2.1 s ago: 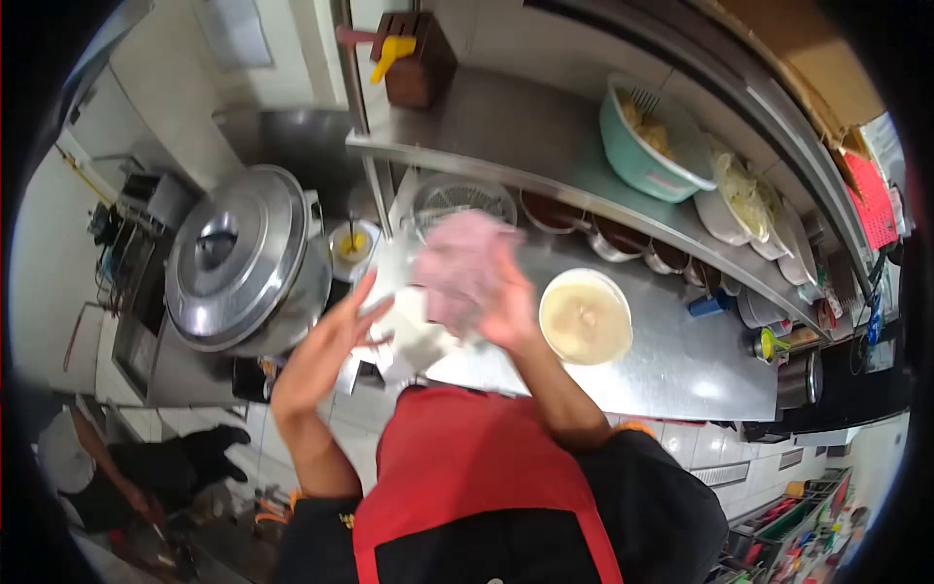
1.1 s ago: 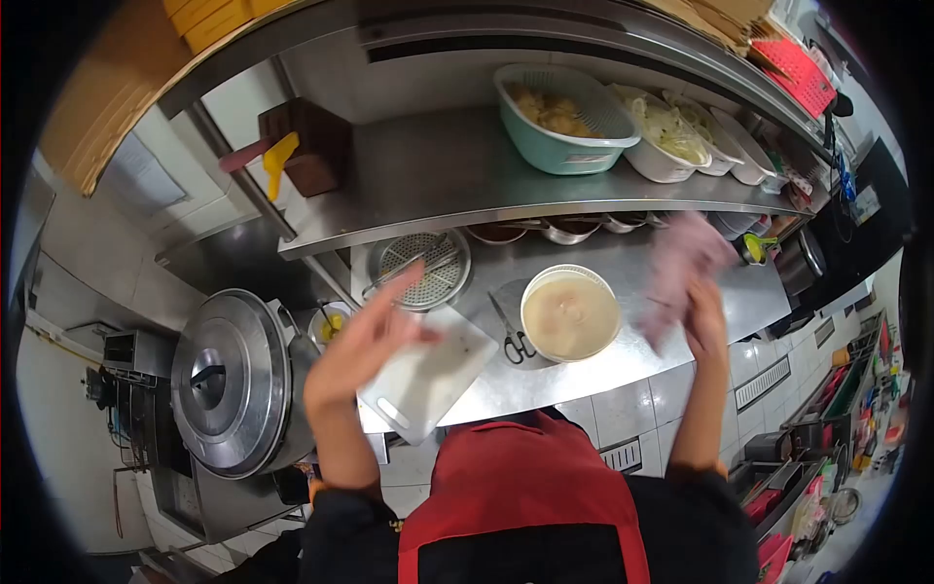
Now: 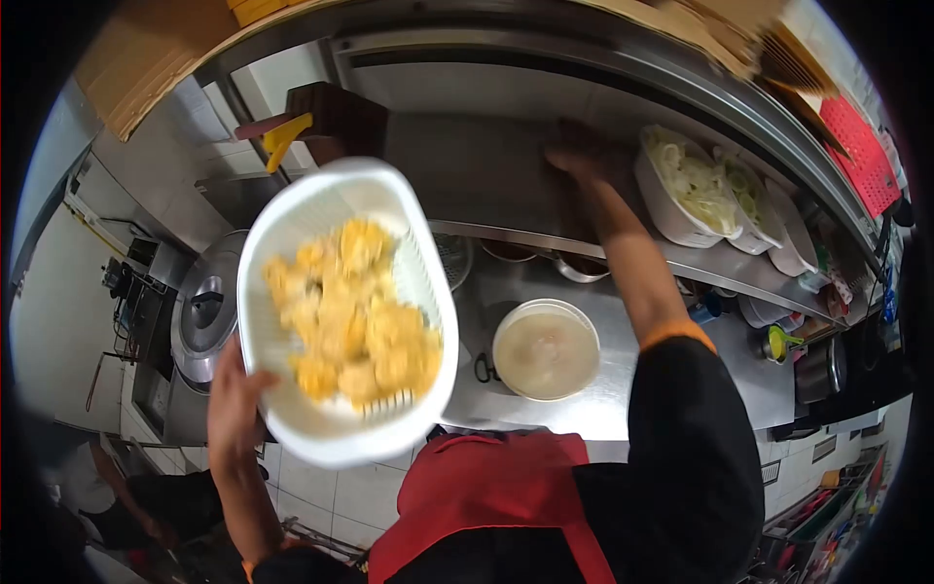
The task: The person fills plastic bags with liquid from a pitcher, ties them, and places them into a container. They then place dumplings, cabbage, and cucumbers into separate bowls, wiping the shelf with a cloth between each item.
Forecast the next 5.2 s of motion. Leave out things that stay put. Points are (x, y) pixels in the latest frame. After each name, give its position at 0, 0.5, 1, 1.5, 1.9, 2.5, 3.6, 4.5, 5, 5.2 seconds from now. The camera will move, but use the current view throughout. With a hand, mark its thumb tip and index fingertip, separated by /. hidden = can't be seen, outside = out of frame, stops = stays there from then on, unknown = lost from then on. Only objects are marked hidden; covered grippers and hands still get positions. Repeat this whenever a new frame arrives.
pink cloth: (575, 142) (463, 132) (529, 147) (440, 136) (422, 125) (451, 169) (418, 95) (663, 340) (535, 136) (517, 175)
teal and white basket of dumplings: (347, 311) (278, 406) (307, 385) (312, 391) (304, 425) (298, 426) (298, 418) (344, 381) (334, 402) (339, 411)
left hand: (272, 380)/(270, 325) (269, 466)/(256, 441) (285, 437)/(276, 415) (293, 447)/(283, 424) (290, 480)/(279, 461) (289, 481)/(277, 461) (287, 473)/(276, 456) (306, 428)/(306, 406) (299, 452)/(297, 433) (309, 462)/(304, 442)
right hand: (542, 140)/(552, 132) (436, 136)/(459, 123) (501, 131)/(485, 128) (434, 131)/(444, 118) (405, 139)/(406, 134) (430, 204)/(435, 186) (424, 121)/(421, 110) (662, 346)/(660, 322) (504, 142)/(508, 139) (501, 197)/(511, 197)

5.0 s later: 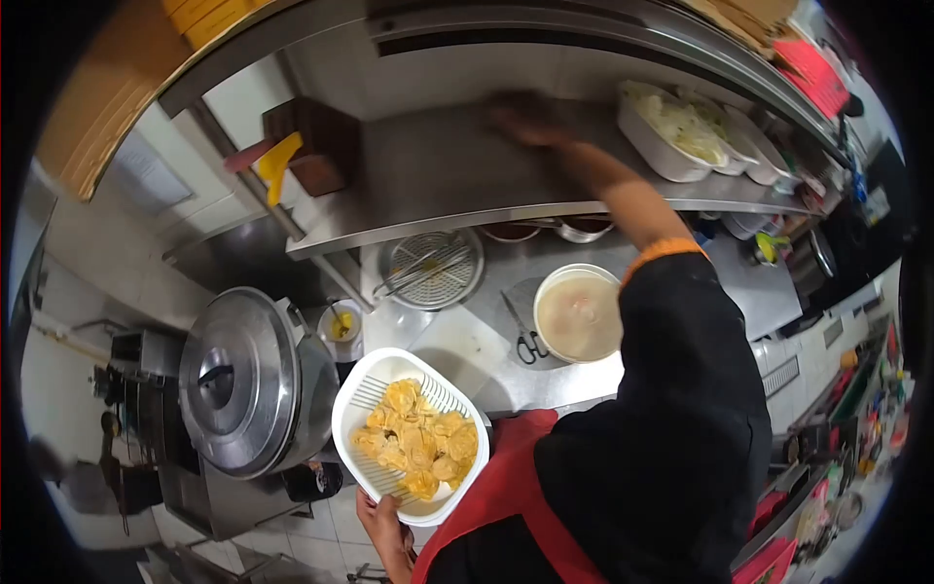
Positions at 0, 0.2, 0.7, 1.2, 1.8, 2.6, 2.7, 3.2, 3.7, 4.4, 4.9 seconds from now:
pink cloth: (521, 112) (523, 152) (488, 193) (713, 251) (597, 134) (746, 285) (758, 288) (785, 253) (636, 119) (757, 250) (790, 301)
teal and white basket of dumplings: (410, 435) (416, 442) (537, 404) (582, 373) (492, 144) (532, 120) stops
white basket of cabbage: (670, 131) (670, 131) (670, 131) (670, 131) (670, 131) (673, 134) (673, 133) (688, 185) (576, 396) (684, 181) (682, 137)
left hand: (394, 500)/(382, 482) (407, 506)/(392, 488) (538, 465)/(519, 447) (555, 459)/(531, 431) (421, 155)/(418, 144) (679, 136)/(658, 131) (680, 143)/(659, 133) (693, 218)/(666, 175) (586, 483)/(519, 439) (679, 211)/(665, 180) (773, 178)/(738, 186)
right hand: (493, 125)/(493, 121) (516, 177)/(520, 176) (489, 263)/(481, 235) (723, 241)/(719, 221) (577, 136)/(578, 123) (759, 279)/(775, 276) (767, 284)/(788, 288) (770, 266)/(777, 251) (617, 117)/(615, 107) (759, 250)/(758, 237) (808, 301)/(797, 289)

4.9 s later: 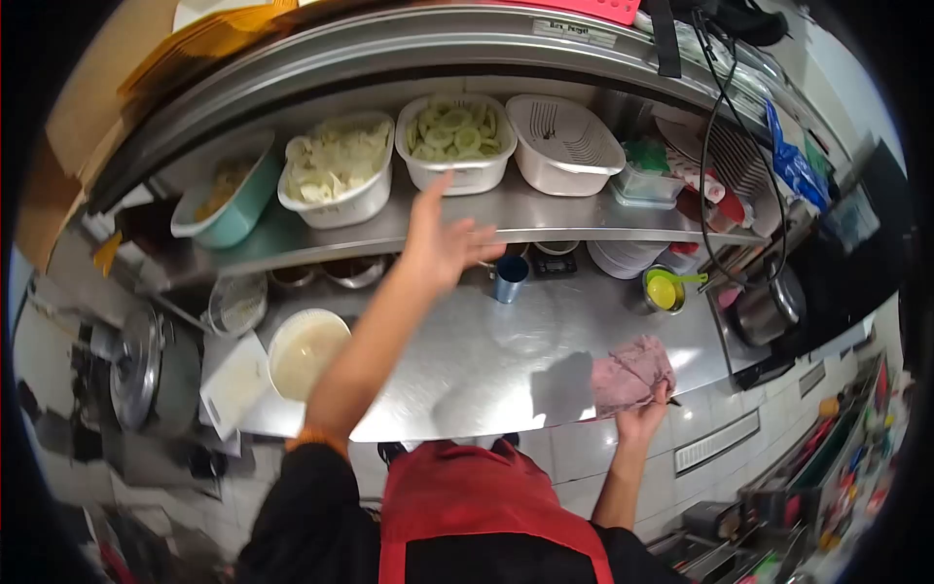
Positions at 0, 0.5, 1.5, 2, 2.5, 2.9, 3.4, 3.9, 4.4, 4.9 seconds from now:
pink cloth: (630, 375) (677, 370) (480, 218) (615, 307) (509, 156) (591, 299) (416, 189) (549, 138) (661, 345) (554, 159)
white basket of cucumber slices: (455, 142) (440, 247) (438, 357) (442, 350) stops
nearly empty white basket: (565, 145) (565, 145) (565, 145) (565, 145) (435, 309) (259, 424) (305, 426) (334, 421) (320, 390) (348, 384)
left hand: (448, 180)/(441, 207) (405, 319)/(420, 300) (431, 399)/(433, 400) (553, 167)/(522, 181) (324, 318)/(332, 284) (217, 465)/(224, 436) (262, 471)/(263, 438) (286, 468)/(288, 439) (266, 420)/(278, 394) (290, 429)/(300, 399)
right hand: (668, 378)/(654, 357) (630, 367)/(659, 379) (496, 244)/(481, 215) (650, 304)/(627, 292) (518, 173)/(505, 155) (615, 302)/(601, 293) (422, 224)/(418, 195) (520, 135)/(528, 126) (692, 323)/(682, 318) (518, 166)/(523, 141)

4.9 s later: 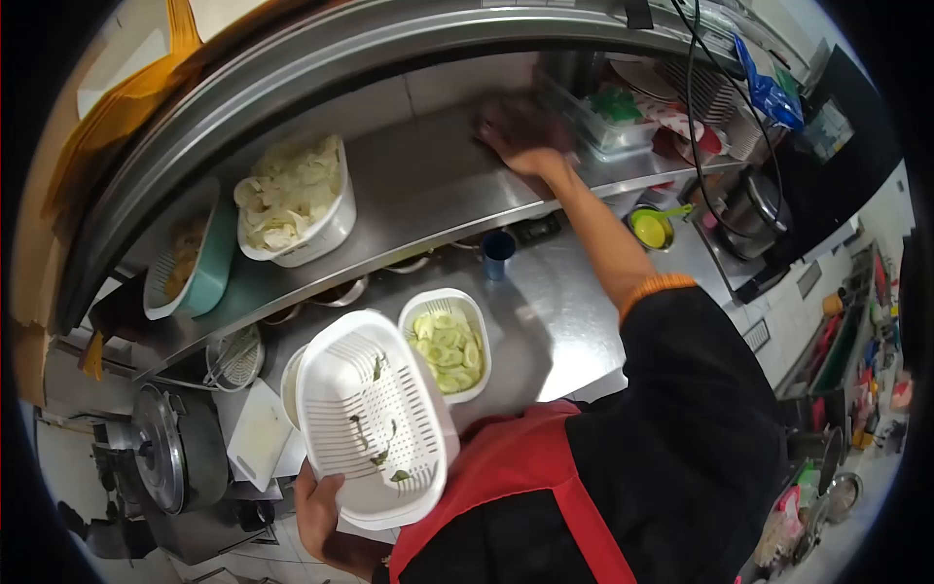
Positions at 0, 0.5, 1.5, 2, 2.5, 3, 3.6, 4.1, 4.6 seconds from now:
pink cloth: (517, 128) (639, 237) (645, 179) (698, 248) (665, 189) (613, 136) (584, 135) (617, 116) (583, 168)
nearly empty white basket: (374, 418) (450, 157) (480, 124) stops
clear plastic container with green contents: (606, 115) (606, 115) (616, 102) (621, 118) (642, 108) (649, 79) (663, 80) (660, 78) (650, 75)
left hand: (333, 480)/(332, 446) (400, 172)/(379, 167) (592, 97)/(595, 104) (621, 154)/(621, 121) (632, 129)/(658, 97) (634, 107)/(663, 67) (643, 104)/(674, 61) (637, 99)/(670, 60) (640, 96)/(649, 59)
right hand: (481, 146)/(480, 117) (645, 217)/(628, 211) (653, 194)/(654, 169) (725, 241)/(705, 229) (676, 214)/(673, 190) (596, 154)/(584, 155) (556, 149)/(539, 131) (594, 124)/(577, 130) (587, 157)/(578, 153)

